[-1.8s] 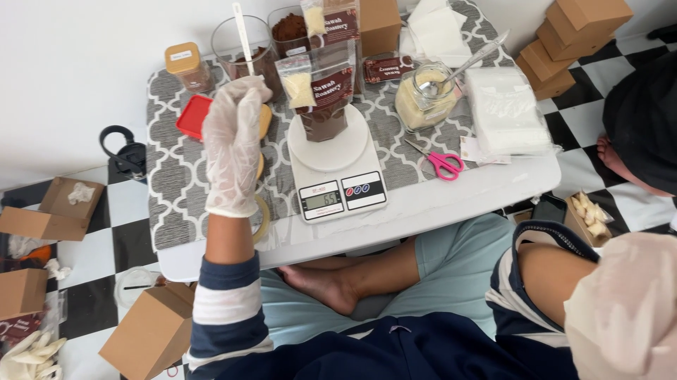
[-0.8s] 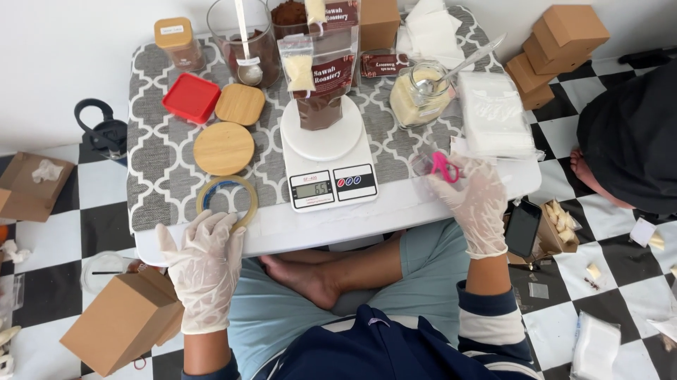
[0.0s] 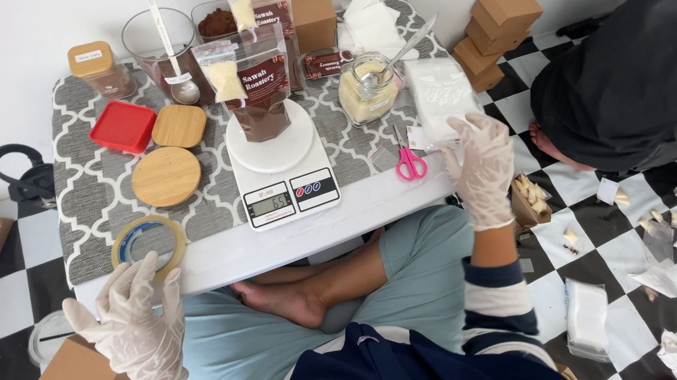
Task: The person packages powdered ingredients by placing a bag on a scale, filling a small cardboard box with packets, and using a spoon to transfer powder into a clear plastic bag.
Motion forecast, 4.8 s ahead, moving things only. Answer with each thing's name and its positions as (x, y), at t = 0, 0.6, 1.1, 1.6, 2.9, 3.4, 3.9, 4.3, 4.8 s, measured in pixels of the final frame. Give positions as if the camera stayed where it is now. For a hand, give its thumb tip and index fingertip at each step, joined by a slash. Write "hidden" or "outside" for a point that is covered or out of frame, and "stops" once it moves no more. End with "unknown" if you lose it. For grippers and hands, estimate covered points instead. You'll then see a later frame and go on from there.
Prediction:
maroon label with white backing: (422, 137) (422, 137) (413, 117) (407, 129) (397, 121) (387, 131) stops
brown cardboard box with hinged lid: (74, 363) (74, 363) (74, 363) (74, 363) (74, 363) (74, 363) (74, 363) outside (203, 320)
left hand: (172, 270)/(153, 255) (143, 267)/(138, 262) (129, 277)/(124, 273) (124, 278)/(123, 276) (112, 294)/(53, 296) (118, 307)/(24, 320) (127, 378)/(42, 324) (115, 372)/(42, 335) (230, 363)/(205, 244)
right hand: (443, 145)/(452, 123) (455, 144)/(453, 120) (427, 119)/(416, 95) (417, 120)/(409, 93) (408, 120)/(406, 120) (376, 225)/(384, 155) (374, 223)/(383, 192) (371, 225)/(376, 189) (268, 354)/(232, 239)

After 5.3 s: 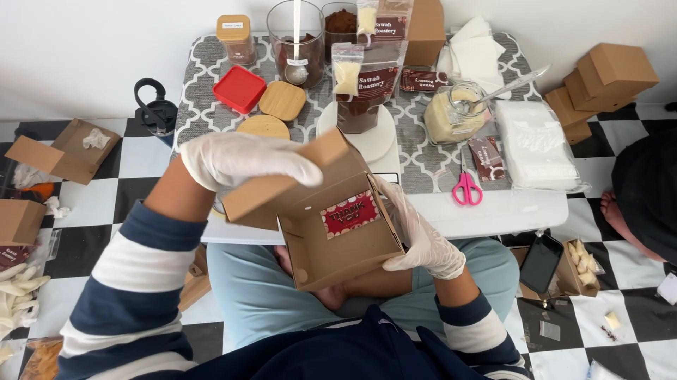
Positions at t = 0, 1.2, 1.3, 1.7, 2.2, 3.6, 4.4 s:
brown cardboard box with hinged lid: (323, 220) (272, 142) (276, 141) (283, 151) (283, 153) (371, 101) (405, 74)
red thank-you card: (349, 214) (318, 193) (320, 191) (321, 199) (303, 206) (373, 131) (384, 118)
coffee pouch with creamer sachet: (365, 87) (365, 87) (365, 87) (365, 87) (365, 87) (452, 30) (412, 36)
left hand: (327, 181)/(333, 152) (274, 219)/(286, 183) (279, 217)/(292, 186) (283, 220)/(286, 183) (275, 222)/(283, 186) (343, 125)/(319, 107) outside/(400, 7)
right hand: (385, 279)/(373, 173) (405, 227)/(397, 159) (394, 208)/(379, 190) (344, 204)/(338, 186) (319, 213)/(298, 177) (480, 12)/outside (475, 49)/(444, 31)

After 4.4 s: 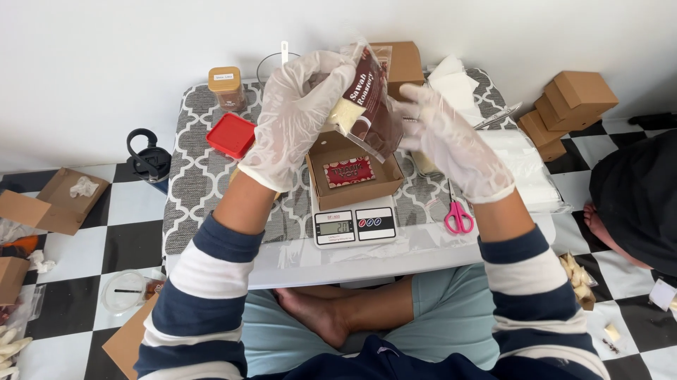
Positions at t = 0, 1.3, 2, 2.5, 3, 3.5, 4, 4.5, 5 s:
coffee pouch with creamer sachet: (365, 103) (354, 151) (351, 165) (367, 155) (367, 155) (367, 155) (367, 155) (367, 155) hidden
coffee pouch with creamer sachet: (381, 57) (381, 57) (381, 57) (381, 57) (386, 56) (454, 19) (421, 83) (387, 126) (367, 146)
left hand: (346, 70)/(354, 77) (332, 154)/(321, 144) (335, 144)/(334, 129) (323, 148)/(329, 130) (309, 134)/(317, 118) outside (395, 16)/(399, 36) (326, 126)/(325, 145) (324, 151)/(320, 165)
right hand: (424, 107)/(399, 88) (382, 161)/(383, 141) (370, 166)/(378, 158) (404, 63)/(393, 65) (396, 42)/(398, 42) outside (439, 123)/(412, 86) (408, 118)/(428, 100) (382, 138)/(397, 120)

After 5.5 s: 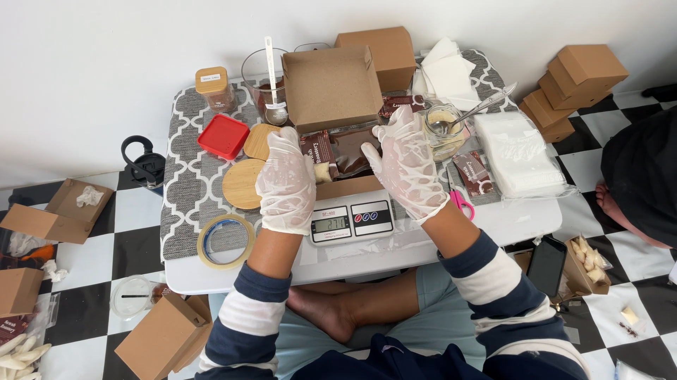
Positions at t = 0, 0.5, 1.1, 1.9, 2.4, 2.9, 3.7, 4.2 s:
brown cardboard box with hinged lid: (338, 132) (338, 132) (339, 122) (356, 165) (348, 167) (347, 165) (361, 121) outside
left hand: (307, 154)/(292, 134) (295, 117)/(282, 112) (283, 118)/(283, 109) (303, 183)/(292, 148) (309, 196)/(303, 171) (312, 199)/(307, 173) (316, 161)/(300, 117) (287, 109)/(261, 76)
right hand: (368, 142)/(378, 133) (377, 84)/(389, 80) (392, 98)/(393, 87) (396, 171)/(389, 132) (388, 183)/(386, 153) (381, 193)/(389, 155) (395, 163)/(411, 117) (440, 42)/outside

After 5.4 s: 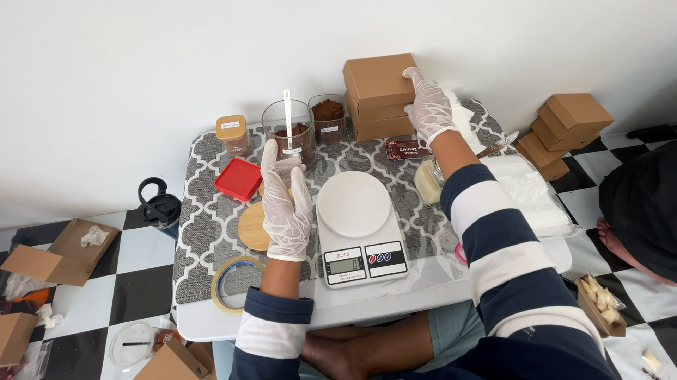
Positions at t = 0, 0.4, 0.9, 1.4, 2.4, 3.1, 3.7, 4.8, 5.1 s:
left hand: (293, 175)/(265, 143) (293, 174)/(264, 146) (293, 171)/(266, 141) (293, 172)/(263, 140) (322, 291)/(290, 251) (332, 293)/(298, 248) (456, 279)/(462, 267) (561, 245)/(552, 229) (559, 242)/(548, 232)
right hand: (407, 106)/(405, 72) (378, 120)/(361, 75) (373, 124)/(354, 104) (371, 124)/(353, 100) (395, 278)/(410, 234) (400, 276)/(415, 230) (582, 242)/(581, 226) (565, 249)/(574, 226) (547, 239)/(548, 226)

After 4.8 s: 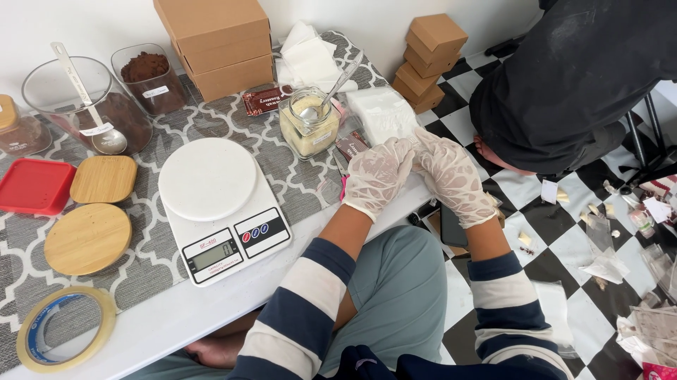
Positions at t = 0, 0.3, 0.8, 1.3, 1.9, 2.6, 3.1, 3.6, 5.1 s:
pack of clear plastic bags: (384, 118) (385, 118) (386, 121) (390, 124) (392, 124) (389, 159) stops
single clear plastic bag: hidden hidden (416, 160) (431, 158) (500, 171) (218, 208) (172, 221) (235, 208) (261, 209)
left hand: (416, 163)/(409, 151) (413, 161)/(406, 154) (409, 159)/(402, 155) (409, 160)/(405, 155) (405, 156)/(396, 159) (222, 262)/(214, 239) (189, 289)/(158, 278) (287, 286)/(251, 260) (264, 287)/(230, 263)
right hand: (423, 166)/(427, 143) (415, 161)/(413, 149) (423, 171)/(428, 141) (439, 178)/(442, 168) (552, 178)/(547, 167) (319, 192)/(327, 145) (284, 224)/(303, 183) (276, 288)/(270, 265) (276, 277)/(270, 265)

